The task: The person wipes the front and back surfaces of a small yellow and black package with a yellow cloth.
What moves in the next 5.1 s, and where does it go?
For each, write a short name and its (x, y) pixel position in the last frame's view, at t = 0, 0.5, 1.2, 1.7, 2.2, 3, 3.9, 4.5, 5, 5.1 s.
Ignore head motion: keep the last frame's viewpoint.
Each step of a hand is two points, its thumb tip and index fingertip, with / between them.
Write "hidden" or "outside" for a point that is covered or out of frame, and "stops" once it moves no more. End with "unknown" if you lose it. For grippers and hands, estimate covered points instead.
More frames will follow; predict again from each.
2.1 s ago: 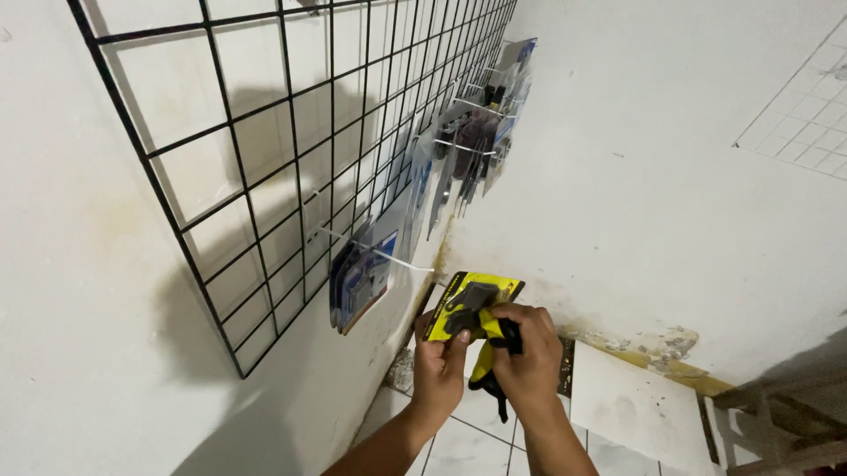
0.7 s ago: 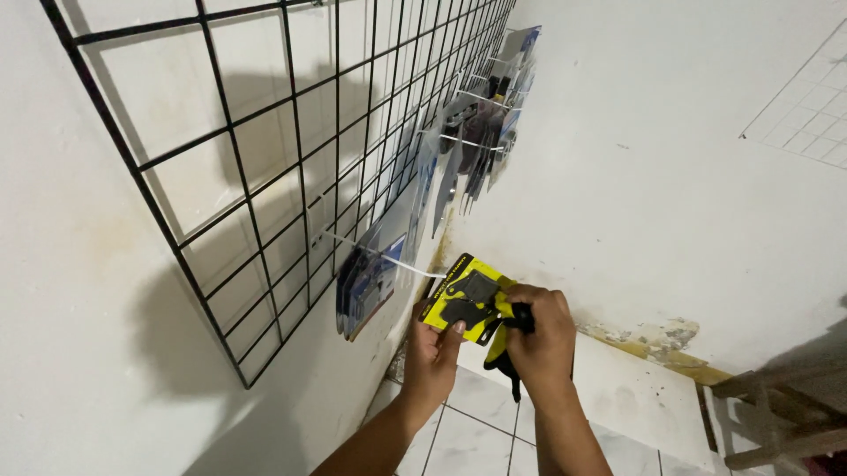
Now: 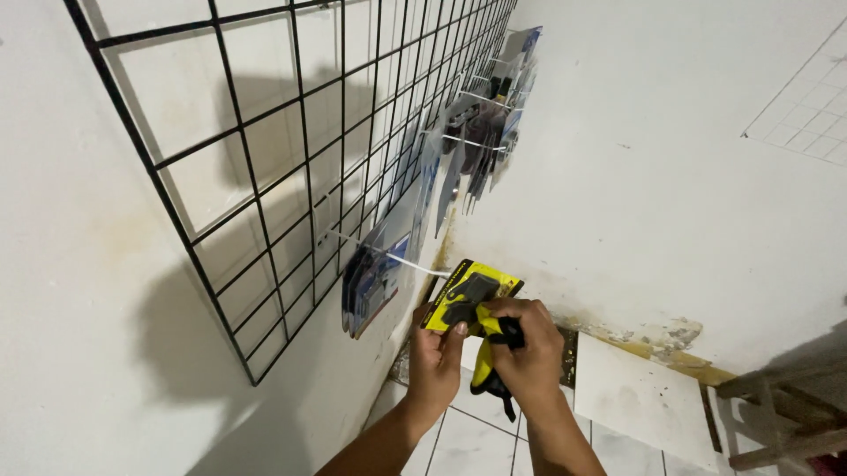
yellow and black brake pad package: (470, 297) (476, 303) (483, 312) (481, 311) (472, 308) (478, 307) (465, 306) (460, 293) (475, 315) (474, 317)
yellow cloth with black trim: (492, 354) (496, 360) (508, 367) (503, 368) (519, 352) (498, 364) (507, 350) (490, 368) (537, 330) (521, 350)
left hand: (463, 332)/(448, 304) (467, 338)/(452, 312) (472, 344)/(460, 322) (470, 343)/(461, 325) (461, 340)/(452, 319) (466, 341)/(458, 319) (455, 331)/(446, 306) (450, 321)/(438, 294) (456, 325)/(458, 304) (456, 324)/(460, 304)
right hand: (500, 339)/(494, 314) (497, 347)/(496, 317) (508, 349)/(508, 322) (507, 352)/(503, 325) (522, 338)/(515, 314) (502, 346)/(496, 322) (514, 336)/(506, 311) (498, 357)/(485, 336) (539, 315)/(551, 299) (524, 329)/(535, 312)

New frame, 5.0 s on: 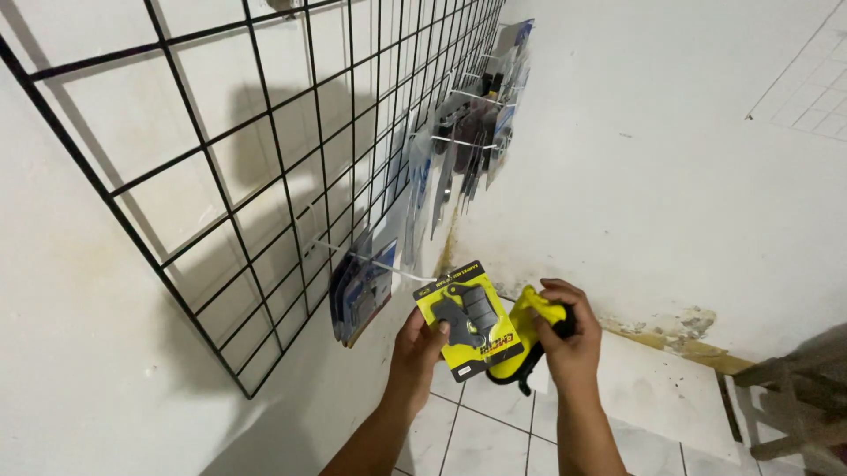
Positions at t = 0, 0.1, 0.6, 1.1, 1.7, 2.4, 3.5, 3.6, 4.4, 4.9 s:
yellow and black brake pad package: (467, 320) (466, 322) (459, 315) (460, 309) (456, 288) (456, 286) (451, 286) (452, 290) (465, 290) (477, 292)
yellow cloth with black trim: (529, 333) (514, 354) (497, 360) (493, 353) (501, 327) (500, 327) (485, 335) (484, 331) (480, 320) (490, 305)
left hand: (448, 332)/(450, 309) (447, 330)/(452, 309) (434, 315)/(436, 299) (446, 316)/(446, 297) (442, 300)/(444, 286) (446, 294)/(439, 265) (437, 292)/(435, 267) (436, 295)/(438, 274) (444, 300)/(445, 274) (463, 298)/(464, 278)
right hand: (531, 318)/(542, 301) (517, 333)/(527, 315) (500, 348)/(513, 327) (501, 356)/(498, 327) (486, 347)/(466, 330) (512, 331)/(490, 306) (504, 343)/(482, 309) (502, 339)/(482, 307) (487, 342)/(472, 315) (503, 318)/(483, 285)

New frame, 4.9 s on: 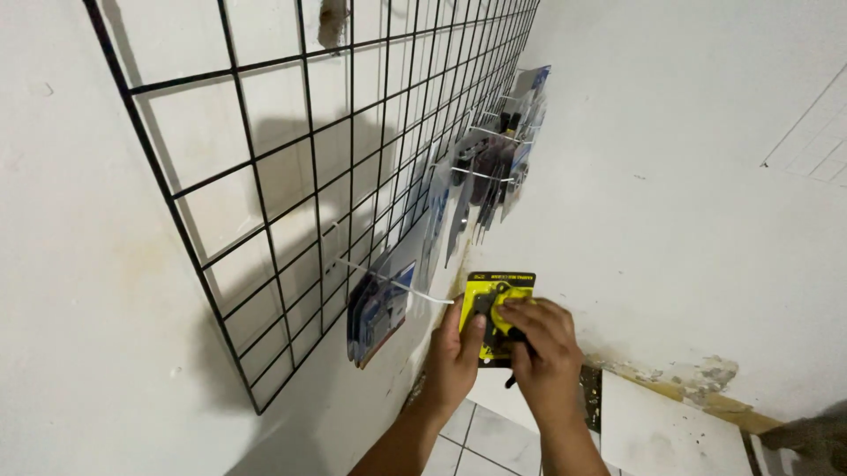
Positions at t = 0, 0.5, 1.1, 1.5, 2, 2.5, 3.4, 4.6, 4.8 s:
yellow and black brake pad package: (496, 317) (499, 331) (497, 312) (477, 296) (476, 307) (470, 313) (483, 305) (468, 305) (467, 305)
yellow cloth with black trim: (510, 331) (559, 302) (539, 332) (515, 332) (505, 347) (495, 387) (499, 378) (503, 382) (487, 382)
left hand: (483, 323)/(483, 303) (483, 328)/(482, 307) (440, 305)/(476, 301) (482, 350)/(475, 308) (471, 331)/(475, 313) (461, 335)/(462, 313) (466, 324)/(476, 319) (463, 331)/(455, 306) (468, 338)/(461, 312)
right hand: (522, 345)/(503, 310) (569, 298)/(560, 271) (533, 307)/(539, 282) (517, 317)/(532, 295) (518, 354)/(510, 312) (514, 384)/(497, 346) (510, 385)/(496, 353) (517, 362)/(513, 330) (495, 373)/(490, 336)

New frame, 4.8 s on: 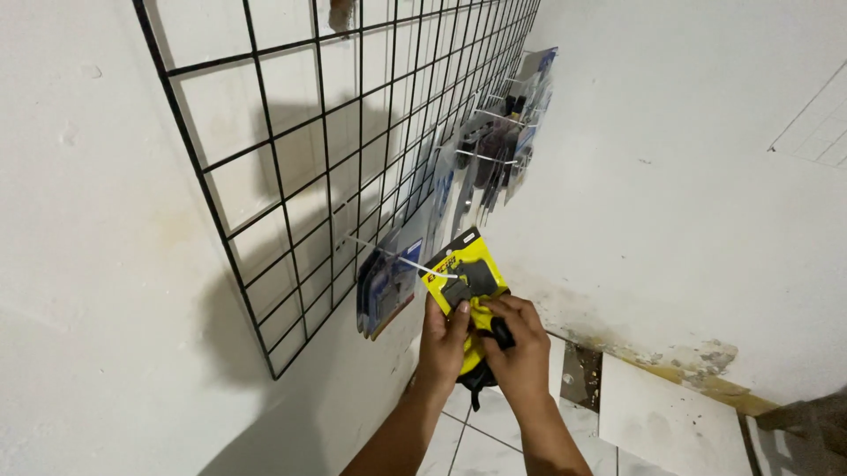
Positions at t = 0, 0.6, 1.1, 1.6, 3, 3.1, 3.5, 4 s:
yellow and black brake pad package: (464, 276) (467, 280) (471, 284) (477, 288) (466, 292) (473, 290) (489, 280) (487, 275)
yellow cloth with black trim: (482, 349) (483, 349) (486, 356) (490, 353) (490, 359) (495, 357) (512, 358) (523, 354)
left hand: (465, 308)/(459, 284) (466, 312)/(465, 298) (466, 317)/(469, 303) (471, 325)/(473, 307) (466, 328)/(462, 314) (471, 329)/(468, 318) (483, 318)/(476, 295) (480, 303)/(455, 267)
right hand: (490, 341)/(486, 306) (488, 333)/(486, 301) (485, 327)/(491, 303) (488, 331)/(496, 310) (483, 337)/(494, 317) (487, 334)/(498, 314) (510, 337)/(519, 316) (522, 326)/(534, 306)

